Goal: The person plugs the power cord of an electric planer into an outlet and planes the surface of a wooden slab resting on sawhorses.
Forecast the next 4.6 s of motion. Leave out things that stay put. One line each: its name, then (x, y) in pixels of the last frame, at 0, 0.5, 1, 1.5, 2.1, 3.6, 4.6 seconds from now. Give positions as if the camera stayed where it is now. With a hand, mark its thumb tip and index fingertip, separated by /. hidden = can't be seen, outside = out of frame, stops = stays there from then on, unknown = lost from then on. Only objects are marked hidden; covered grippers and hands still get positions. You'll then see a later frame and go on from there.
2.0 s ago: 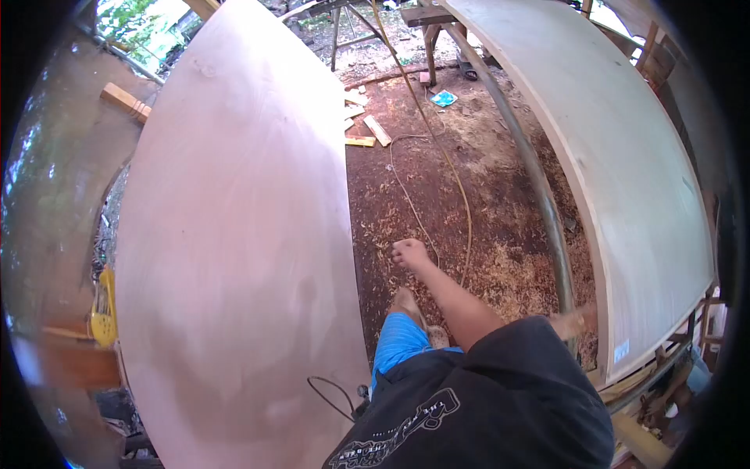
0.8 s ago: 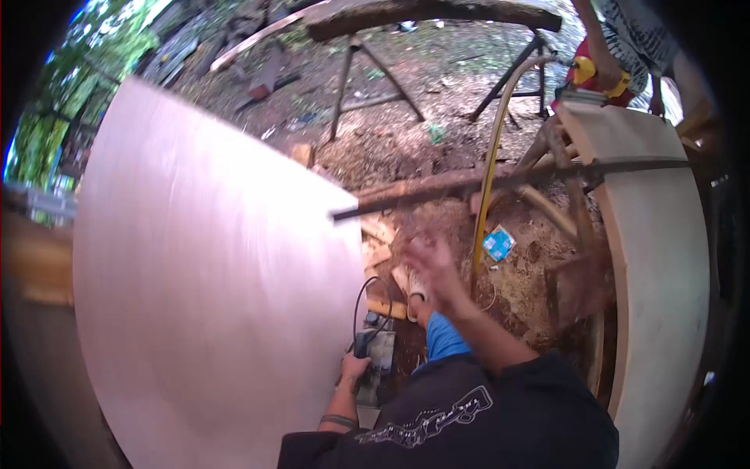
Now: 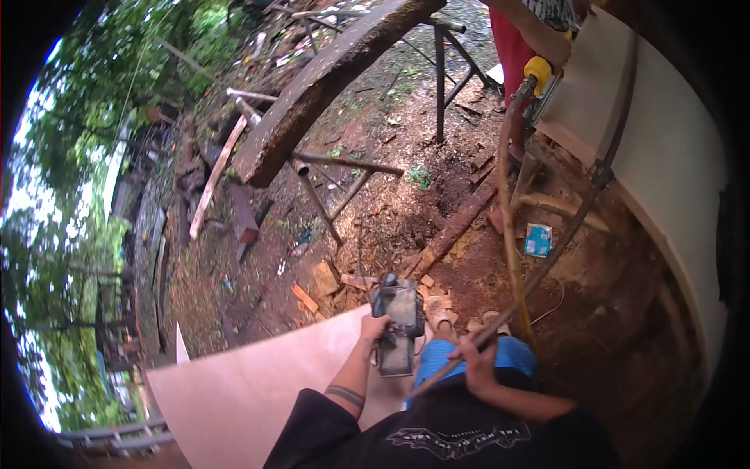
grey electric planer: (397, 322) (391, 299) (369, 267) (364, 241) (322, 119) (292, 54) (294, 57)
black power cord with plug: (361, 258) (392, 219) hidden hidden (276, 64) (247, 56) (290, 110)
left hand: (390, 317)/(390, 319) (386, 288)/(385, 290) (363, 249)/(363, 248) (366, 226)/(363, 228) (308, 115)/(308, 118) (293, 45)/(290, 49) (289, 105)/(287, 106)
right hand: (464, 340)/(474, 333) (473, 336)/(477, 337) (475, 333)/(475, 336) (473, 335)/(474, 337) (488, 344)/(508, 349) (291, 39)/(289, 42) (283, 55)/(284, 56)

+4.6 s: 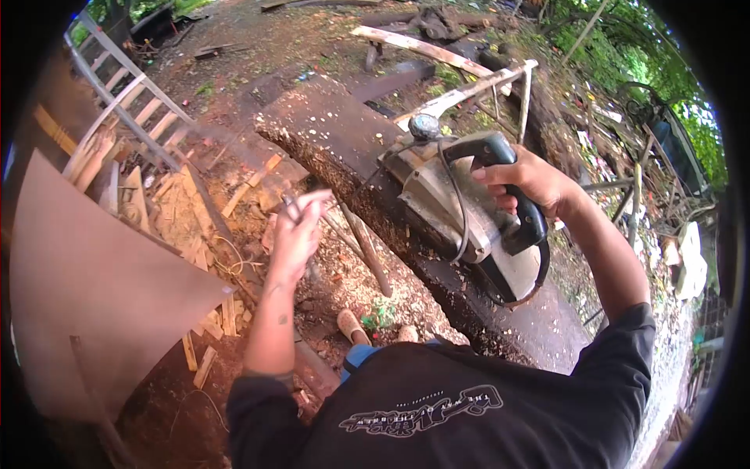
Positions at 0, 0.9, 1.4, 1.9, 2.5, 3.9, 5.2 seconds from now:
grey electric planer: (469, 211) (509, 270) (499, 281) (559, 198) (534, 313) (505, 254) hidden
black power cord with plug: (299, 209) (444, 217) (396, 118) (181, 284) (301, 78) (226, 330) (215, 363)
left hand: (315, 204)/(326, 193) (410, 246)/(395, 250) (384, 141)/(369, 138) (155, 237)/(153, 236) (229, 87)/(224, 101) (228, 348)/(226, 350) (216, 384)/(215, 384)
right hand: (480, 177)/(484, 178) (531, 285)/(534, 278) (532, 306)/(528, 284) (590, 205)/(582, 184) (576, 330)/(563, 303) (552, 255)/(552, 229) (214, 340)/(216, 330)

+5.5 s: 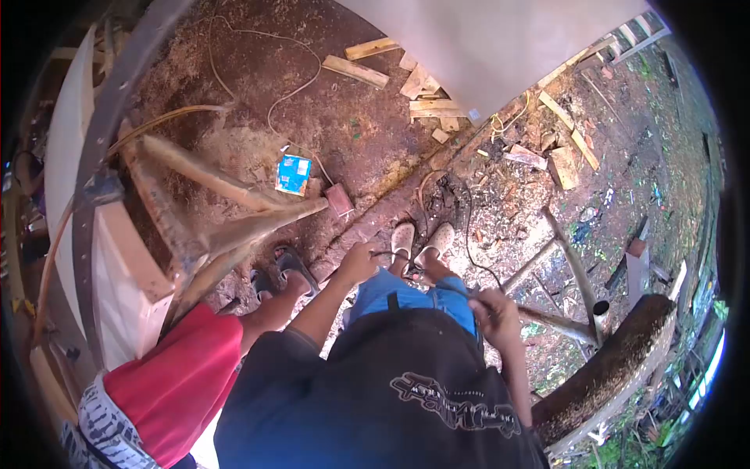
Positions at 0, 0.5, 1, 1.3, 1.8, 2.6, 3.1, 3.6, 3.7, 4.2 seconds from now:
black power cord with plug: (431, 276) (505, 273) (507, 260) (474, 242) (451, 253) (451, 115) (442, 124) (440, 123) (440, 126) hidden
extension outlet box: (339, 199) (333, 197) (378, 145) (399, 130) stops
left hand: (378, 258)/(375, 249) (349, 203)/(329, 203) (372, 153)/(378, 158) (394, 199)/(396, 204) (434, 215)/(431, 211) (401, 116)/(396, 114) (402, 119)/(399, 115) (401, 118)/(398, 114) (400, 118)/(399, 114) (396, 126)/(394, 123)
right hand: (472, 304)/(477, 303) (508, 280)/(511, 276) (510, 257)/(507, 260) (487, 250)/(484, 248) (474, 248)/(472, 248) (442, 245)/(445, 237) (448, 270)/(451, 267) (443, 275)/(446, 274) (442, 278)/(445, 277) (434, 274)/(436, 271)

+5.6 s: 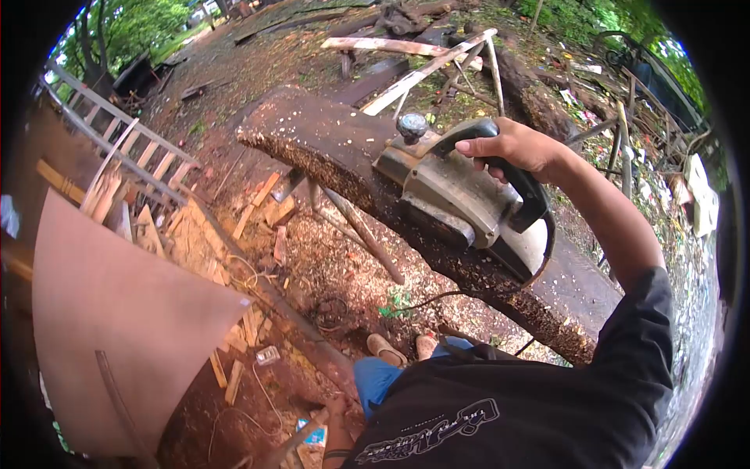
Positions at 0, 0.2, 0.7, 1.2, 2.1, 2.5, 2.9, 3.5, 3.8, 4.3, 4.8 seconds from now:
grey electric planer: (463, 193) (469, 194) (463, 191) (511, 215) (662, 338) (664, 356) (660, 349) (649, 349) (644, 356) (641, 351) (645, 342)
black power cord with plug: (436, 298) (446, 293) (479, 262) (507, 304) (623, 391) (620, 400) (616, 397) (610, 400) (598, 399) (598, 398) (578, 398)
left hand: (344, 392)/(347, 395) (359, 408)/(360, 411) (342, 345)/(343, 350) (340, 350)/(341, 352) (383, 370)/(378, 374) (384, 365)/(383, 377) (404, 358)/(403, 367) (411, 390)/(410, 395) (402, 399)/(403, 405) (435, 427)/(431, 428) (551, 426)/(548, 413)
right hand: (458, 148)/(475, 162) (462, 153)/(478, 163) (450, 118)/(462, 156) (521, 178)/(529, 170) (667, 333)/(667, 334) (671, 362)/(674, 345) (669, 360)/(673, 339) (669, 358)/(678, 326) (668, 369)/(675, 336) (674, 363)/(680, 329) (692, 331)/(682, 322)

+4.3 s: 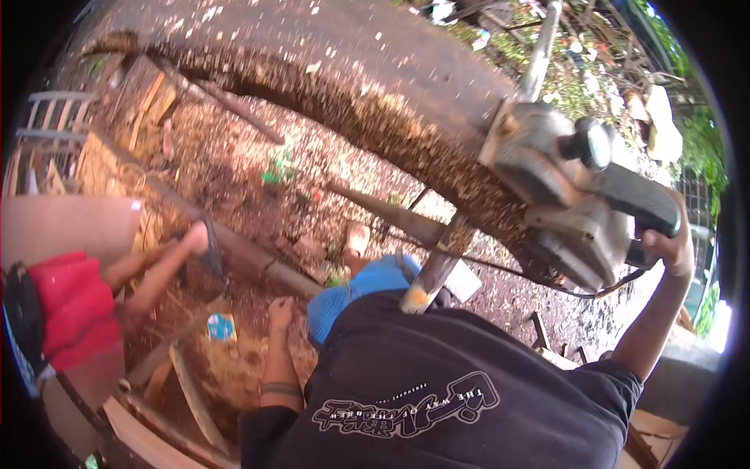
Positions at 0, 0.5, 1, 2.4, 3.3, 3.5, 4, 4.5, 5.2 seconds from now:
grey electric planer: (574, 197) (582, 188) (593, 231) (622, 278) (452, 67) (315, 7) (149, 8) (100, 23) (91, 27)
black power cord with plug: (504, 269) (470, 247) (496, 297) (541, 308) (582, 201) (444, 98) (158, 34) (121, 35) (123, 47)
left hand: (295, 297)/(295, 300) (425, 302)/(415, 280) (433, 309)/(424, 295) (435, 296)/(420, 283) (369, 279)/(362, 273) (311, 262)/(306, 259) (137, 186)/(136, 186) (173, 252)/(175, 254) (176, 251)/(181, 251)
right hand: (646, 234)/(648, 183) (674, 190)/(650, 172) (654, 229)/(643, 207) (672, 300)/(657, 298) (569, 12)/(587, 85) outside unknown

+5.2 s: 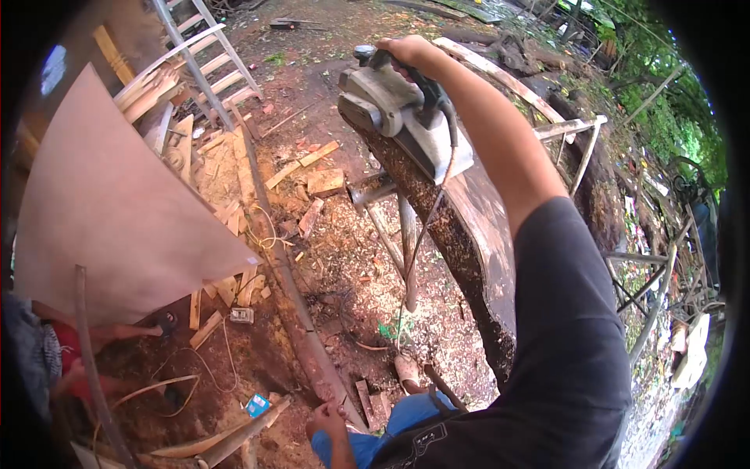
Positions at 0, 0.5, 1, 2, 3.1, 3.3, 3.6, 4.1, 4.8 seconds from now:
grey electric planer: (401, 115) (432, 147) (572, 355) (418, 108) (567, 326) (539, 251) (482, 169) (410, 91) (560, 328)
black power cord with plug: (431, 217) (441, 253) (528, 431) (449, 202) (541, 430) (557, 381) (525, 301) (424, 187) (498, 413)
left hand: (331, 403)/(333, 404) (313, 436)/(315, 436) (326, 381)/(327, 383) (315, 417)/(320, 416) (337, 380)/(335, 381) (337, 387)/(335, 388) (334, 400)/(331, 404) (321, 419)/(321, 422) (330, 385)/(326, 384)
right hand: (373, 45)/(390, 63) (415, 79)/(427, 96) (613, 363)/(623, 351) (397, 46)/(423, 65) (611, 325)/(612, 338) (578, 226)/(585, 250) (484, 107)/(494, 129) (389, 37)/(411, 52) (602, 326)/(605, 322)

